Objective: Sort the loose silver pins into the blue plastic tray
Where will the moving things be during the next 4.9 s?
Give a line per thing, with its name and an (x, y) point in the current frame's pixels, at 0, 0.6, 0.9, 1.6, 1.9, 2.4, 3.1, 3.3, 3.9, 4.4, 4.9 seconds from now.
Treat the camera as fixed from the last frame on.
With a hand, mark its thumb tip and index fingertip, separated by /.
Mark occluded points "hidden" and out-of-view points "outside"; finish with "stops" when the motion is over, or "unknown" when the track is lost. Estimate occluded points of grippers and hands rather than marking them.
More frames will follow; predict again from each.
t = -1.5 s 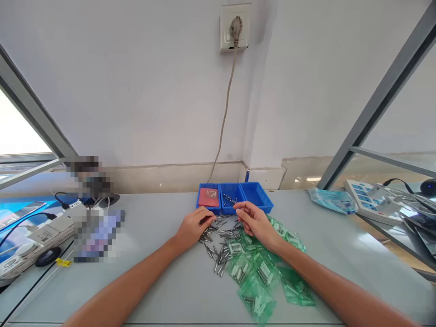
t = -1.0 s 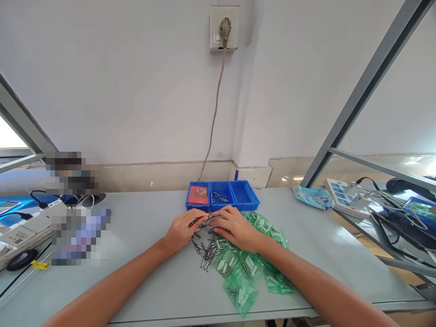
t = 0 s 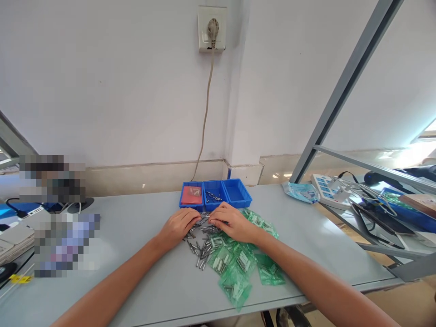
silver pin: hidden hidden (207, 214) (207, 215) (208, 215) (205, 214) (211, 212) (220, 205) (221, 206) (218, 204) (213, 200)
left hand: (198, 219)/(201, 219) (199, 219)/(201, 217) (198, 218)/(201, 217) (200, 217)/(202, 216) (201, 219)/(203, 217) (203, 220)/(204, 219) (202, 233)/(200, 220) (199, 240)/(197, 223) (199, 240)/(194, 221) (205, 242)/(198, 219) (206, 234)/(202, 215)
right hand: (212, 222)/(208, 226) (213, 218)/(210, 224) (215, 216)/(210, 222) (211, 218)/(208, 216) (213, 214)/(210, 215) (210, 214)/(208, 215) (215, 212)/(215, 215) (222, 205)/(221, 208) (221, 208)/(219, 209) (219, 205)/(218, 213) (215, 202)/(214, 206)

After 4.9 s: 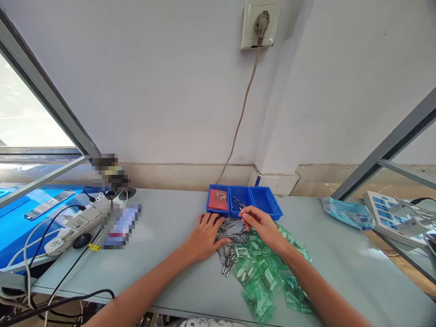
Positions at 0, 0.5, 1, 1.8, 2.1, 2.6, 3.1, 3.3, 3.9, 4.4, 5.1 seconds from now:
left hand: (231, 242)/(228, 220) (225, 235)/(224, 221) (223, 232)/(223, 223) (229, 250)/(226, 224) (228, 246)/(226, 225) (226, 243)/(225, 222) (226, 241)/(222, 222) (224, 239)/(222, 222) stops

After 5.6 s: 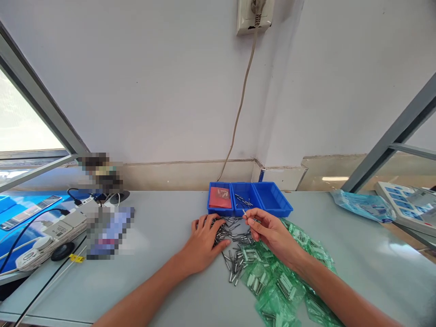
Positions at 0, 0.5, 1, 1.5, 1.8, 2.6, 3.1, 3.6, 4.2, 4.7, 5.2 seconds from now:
silver pin: (245, 213) (245, 214) (247, 208) (249, 208) (249, 210) (251, 205) hidden hidden hidden hidden hidden
right hand: (248, 219)/(245, 219) (248, 217)/(246, 219) (251, 213)/(249, 215) (251, 212)/(251, 214) (252, 212)/(249, 218) (253, 207)/(257, 222) (244, 228)/(234, 224) (242, 229)/(241, 234) (252, 216)/(244, 216) (249, 219)/(246, 220) (249, 217)/(247, 218)

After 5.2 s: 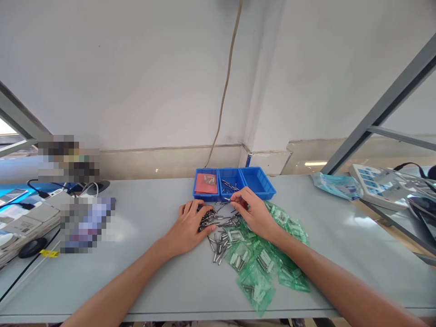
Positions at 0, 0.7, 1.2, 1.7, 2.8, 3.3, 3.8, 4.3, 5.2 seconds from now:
left hand: (215, 225)/(214, 210) (215, 224)/(213, 212) (214, 224)/(212, 215) (214, 224)/(211, 215) (214, 225)/(212, 214) (214, 224)/(213, 212) (214, 224)/(213, 211) (215, 227)/(213, 210) (218, 244)/(216, 210)

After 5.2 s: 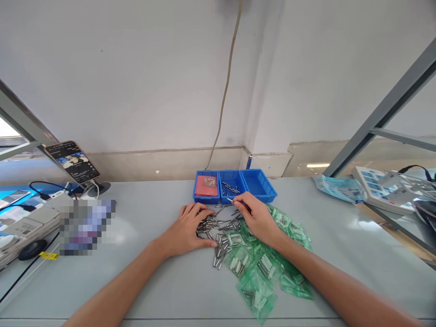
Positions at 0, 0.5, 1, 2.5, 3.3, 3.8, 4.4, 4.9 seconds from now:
left hand: (217, 247)/(216, 213) (215, 231)/(211, 219) (215, 231)/(212, 215) (212, 226)/(212, 217) (212, 224)/(210, 221) (212, 225)/(211, 221) (212, 226)/(211, 221) (212, 225)/(205, 220)

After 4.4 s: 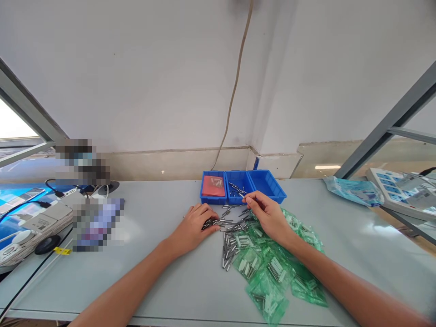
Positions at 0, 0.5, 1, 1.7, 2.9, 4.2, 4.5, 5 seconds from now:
right hand: (248, 197)/(245, 202) (247, 197)/(244, 202) (252, 194)/(247, 200) (246, 198)/(245, 203) (251, 195)/(252, 196) (246, 197)/(247, 199) stops

